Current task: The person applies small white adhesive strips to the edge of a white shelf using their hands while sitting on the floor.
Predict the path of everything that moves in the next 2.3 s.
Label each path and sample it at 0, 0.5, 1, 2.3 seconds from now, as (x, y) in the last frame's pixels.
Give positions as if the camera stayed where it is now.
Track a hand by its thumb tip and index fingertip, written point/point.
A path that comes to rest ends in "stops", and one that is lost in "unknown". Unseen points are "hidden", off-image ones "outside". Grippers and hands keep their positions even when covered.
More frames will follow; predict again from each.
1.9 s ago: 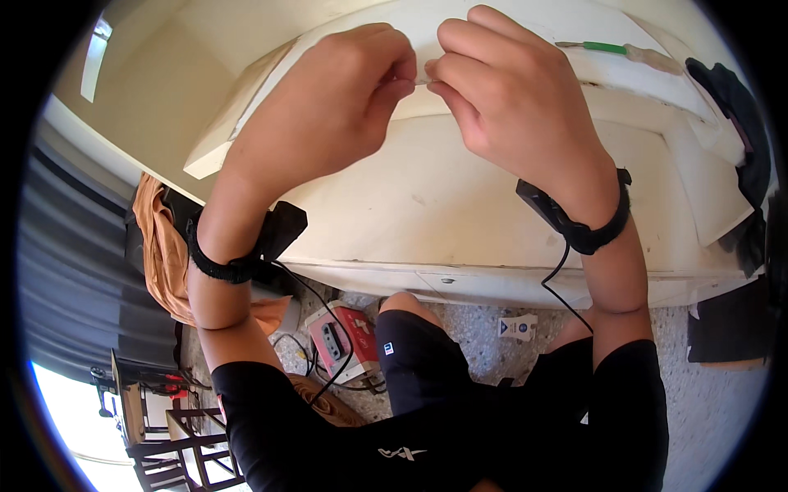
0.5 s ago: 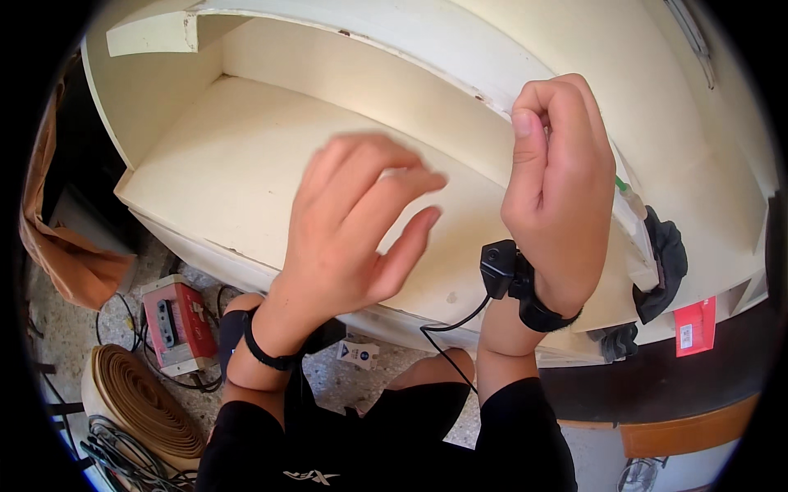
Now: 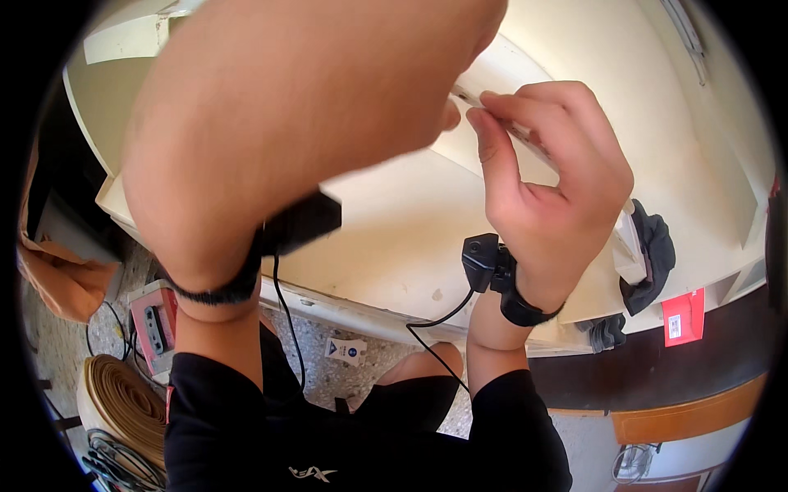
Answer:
left hand: (401, 116)/(435, 77) (391, 118)/(419, 85) (408, 115)/(428, 87) (390, 67)/(391, 57)
right hand: (490, 111)/(496, 101) (496, 92)/(505, 103) (509, 110)/(510, 102) (507, 126)/(517, 110)

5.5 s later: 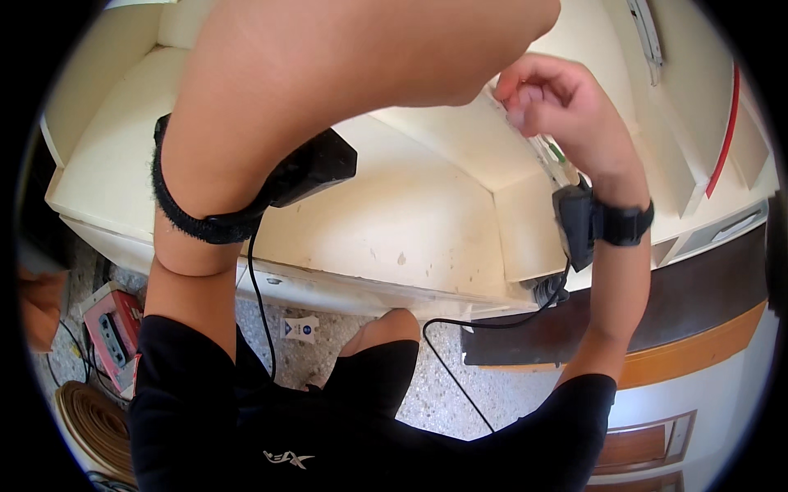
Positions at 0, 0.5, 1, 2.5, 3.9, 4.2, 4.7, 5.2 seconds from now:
right hand: (503, 109)/(503, 104) (485, 110)/(493, 109) (484, 110)/(491, 96) (498, 108)/(505, 95) (507, 118)/(515, 111) (525, 150)/(536, 151) (454, 180)/(476, 184) (471, 115)/(496, 111)

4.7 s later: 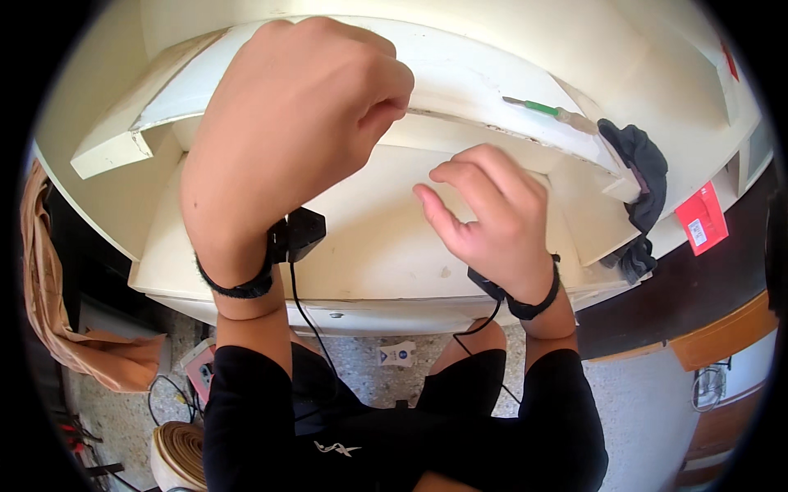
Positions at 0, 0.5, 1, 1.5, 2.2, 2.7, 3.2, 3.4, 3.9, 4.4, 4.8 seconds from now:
small white adhesive strip: hidden (391, 115) (392, 108) (412, 110) (413, 111) (413, 112) (412, 109) (432, 115) (419, 109) (422, 103) (423, 101)
left hand: (380, 102)/(374, 96) (350, 113)/(367, 97) (376, 113)/(395, 89) (404, 118)/(394, 107) (404, 93)/(382, 92) (379, 145)/(387, 124) (401, 118)/(406, 99) (401, 111)/(404, 98) (382, 119)/(396, 115) (403, 109)/(392, 107) (380, 113)/(389, 99)
right hand: (433, 187)/(447, 184) (406, 122)/(413, 110) (415, 122)/(426, 120) (427, 120)/(431, 115) (442, 115)/(442, 98) (427, 117)/(429, 103) (436, 115)/(434, 102) (457, 121)/(457, 110) (435, 109)/(446, 105) (433, 111)/(437, 104) (434, 108)/(434, 110)

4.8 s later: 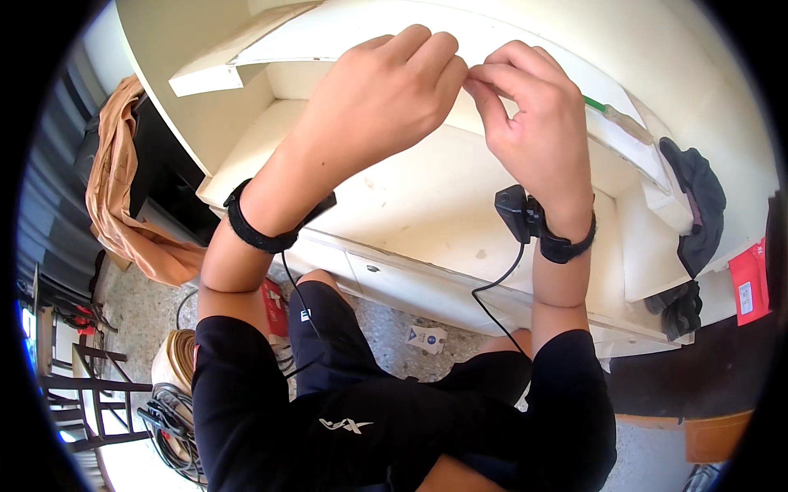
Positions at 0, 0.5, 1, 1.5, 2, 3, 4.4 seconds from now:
left hand: (431, 80)/(438, 69) (436, 80)/(441, 64) (443, 73)/(434, 62) (442, 77)/(442, 68) (437, 77)/(435, 70) (437, 69)/(439, 60) (419, 228)/(400, 190)
right hand: (477, 81)/(476, 83) (473, 78)/(479, 76) (475, 75)/(481, 76) (470, 73)/(479, 76) (469, 72)/(477, 74) (469, 76)/(475, 77) (496, 77)/(504, 81)

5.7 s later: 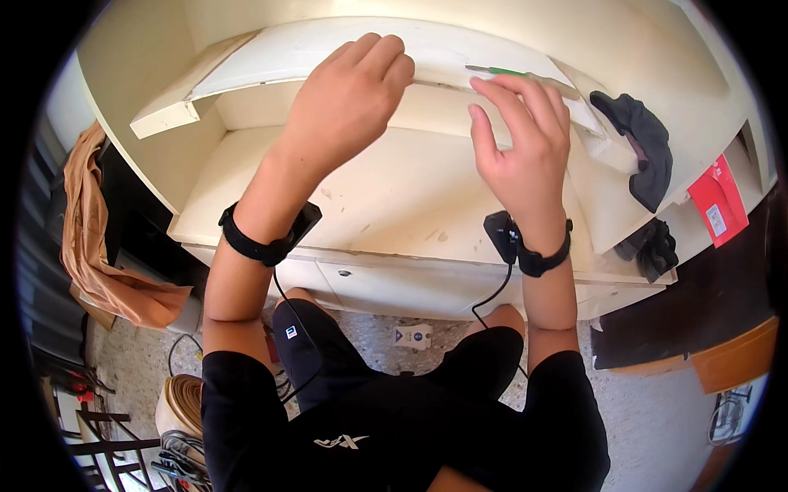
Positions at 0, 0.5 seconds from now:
right hand: (479, 108)/(476, 87) (416, 84)/(421, 82)

